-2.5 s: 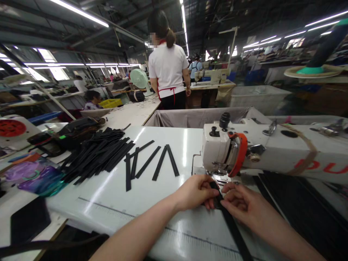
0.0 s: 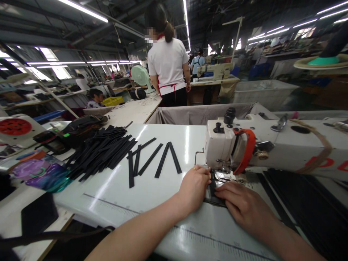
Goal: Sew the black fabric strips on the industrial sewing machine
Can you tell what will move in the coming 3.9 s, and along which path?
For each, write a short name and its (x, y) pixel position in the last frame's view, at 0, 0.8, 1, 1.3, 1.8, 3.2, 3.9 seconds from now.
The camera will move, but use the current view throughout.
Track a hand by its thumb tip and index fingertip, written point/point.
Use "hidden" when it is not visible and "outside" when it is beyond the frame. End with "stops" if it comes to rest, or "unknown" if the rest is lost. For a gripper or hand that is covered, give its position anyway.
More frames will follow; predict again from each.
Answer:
black fabric strip: (213, 181) (213, 174) (213, 175) (213, 175) (211, 176) (216, 205) (215, 190)
black fabric strip: (176, 157) (176, 157) (176, 157) (176, 157) (158, 152) stops
black fabric strip: (162, 160) (162, 160) (162, 160) (162, 160) (151, 156) stops
left hand: (209, 179)/(213, 185) (211, 179)/(212, 185) (211, 177)/(212, 183) (211, 179)/(212, 186) (177, 155)/(181, 152) (212, 190)/(211, 194) (212, 183)/(211, 188)
right hand: (228, 195)/(216, 195) (228, 193)/(214, 184) (228, 192)/(214, 184) (228, 192)/(214, 186) (228, 193)/(214, 187) (222, 198)/(213, 193) (222, 201)/(217, 203)

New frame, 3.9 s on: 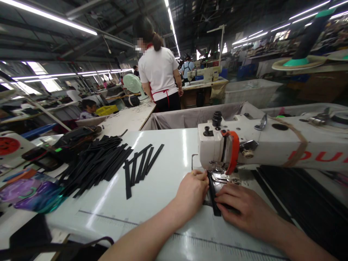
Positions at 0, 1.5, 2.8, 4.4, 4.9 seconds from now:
black fabric strip: (213, 191) (210, 176) (210, 177) (155, 166) (155, 166)
black fabric strip: (272, 197) hidden hidden (237, 191) (216, 197)
left hand: (209, 185)/(209, 190) (210, 184)/(210, 187) (208, 183)/(209, 188) (230, 206)/(232, 187) (209, 183)/(210, 184)
right hand: (221, 202)/(216, 204) (221, 193)/(212, 186) (220, 193)/(212, 187) unknown

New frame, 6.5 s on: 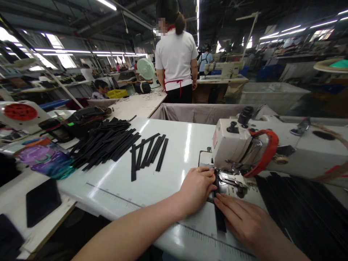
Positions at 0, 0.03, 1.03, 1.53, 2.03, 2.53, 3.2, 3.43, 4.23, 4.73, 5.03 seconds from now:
black fabric strip: (219, 205) (218, 204) (218, 185) (218, 175) (218, 175) (216, 175) (199, 196) (215, 214) (220, 217) (222, 217) (220, 202)
left hand: (217, 186)/(216, 187) (217, 186)/(217, 186) (214, 181)/(218, 181) (216, 183)/(218, 185) (217, 181)/(218, 179) (212, 174)/(216, 175) (208, 173)/(209, 167) (214, 185)/(214, 179) (216, 183)/(213, 189) (216, 181)/(214, 187) (216, 180)/(216, 186)
right hand: (229, 212)/(215, 202) (229, 212)/(215, 201) (233, 203)/(221, 202) (230, 194)/(220, 183) (230, 194)/(220, 183) (231, 195)/(220, 184) (228, 198)/(215, 188) (230, 205)/(214, 195) (228, 204)/(217, 195) (229, 200)/(217, 193) (232, 201)/(220, 199)

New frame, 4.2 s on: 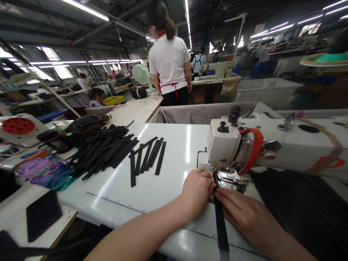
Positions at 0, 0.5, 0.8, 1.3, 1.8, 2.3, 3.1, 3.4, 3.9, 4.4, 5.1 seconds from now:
black fabric strip: (220, 216) (221, 216) (219, 202) (216, 185) (216, 176) (216, 174) (207, 152) (207, 160) (162, 163) stops
black fabric strip: hidden hidden hidden hidden hidden hidden (264, 196) (251, 216) (229, 224) (219, 222) (220, 220)
left hand: (215, 183)/(213, 189) (215, 180)/(213, 186) (215, 179)/(216, 185) (215, 180)/(216, 186) (221, 185)/(219, 178) (216, 180)/(217, 185) (213, 178)/(208, 166) (216, 183)/(211, 165) (221, 183)/(219, 183) (214, 182)/(209, 188) (215, 182)/(213, 188)
right hand: (226, 203)/(216, 195) (227, 198)/(216, 192) (231, 199)/(219, 199) (231, 197)/(220, 196) (232, 191)/(219, 185) (231, 191)/(220, 184) (250, 189)/(246, 185) (238, 195)/(230, 195) (227, 199)/(214, 195) (235, 207)/(215, 195) (233, 201)/(215, 187)

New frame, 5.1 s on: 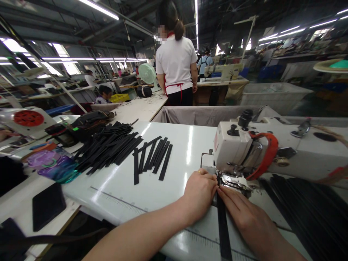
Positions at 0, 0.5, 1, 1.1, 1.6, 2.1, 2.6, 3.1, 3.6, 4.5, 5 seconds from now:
black fabric strip: (223, 225) (224, 222) (222, 206) (221, 200) (220, 185) (220, 178) (219, 178) (218, 179) (205, 175) (222, 207) (223, 203)
left hand: (219, 185)/(217, 192) (219, 184)/(218, 191) (218, 181)/(219, 188) (218, 182)/(219, 188) (219, 182)/(220, 190) (220, 183)/(220, 187) (220, 181)/(218, 185) (216, 175)/(217, 177) (199, 169)/(200, 172) (219, 185)/(218, 191) (216, 183)/(218, 189)
right hand: (238, 205)/(220, 191) (235, 201)/(219, 189) (235, 202)/(223, 200) (234, 205)/(225, 210) (236, 198)/(223, 194) (237, 195)/(223, 187) (237, 194)/(223, 185) (236, 195)/(223, 185) (238, 197)/(225, 190) (237, 212)/(218, 201) (237, 213)/(219, 202)

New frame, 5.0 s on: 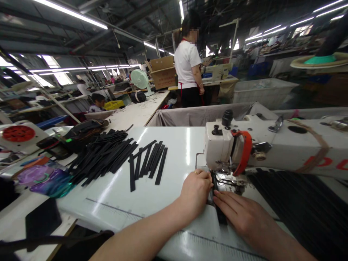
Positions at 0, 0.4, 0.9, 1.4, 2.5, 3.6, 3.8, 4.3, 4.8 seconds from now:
black fabric strip: (217, 202) (217, 197) (214, 184) (214, 176) (208, 158) (209, 160) (210, 165) (206, 158) (209, 167)
left hand: (211, 182)/(213, 188) (213, 183)/(214, 187) (213, 183)/(214, 187) (214, 183)/(214, 187) (214, 184)/(216, 189) (210, 171)/(211, 170) (211, 173)/(211, 177) (211, 175)/(213, 170) (212, 176)/(209, 181)
right hand: (231, 210)/(214, 201) (231, 204)/(215, 198) (230, 200)/(216, 197) (231, 197)/(215, 187) stops

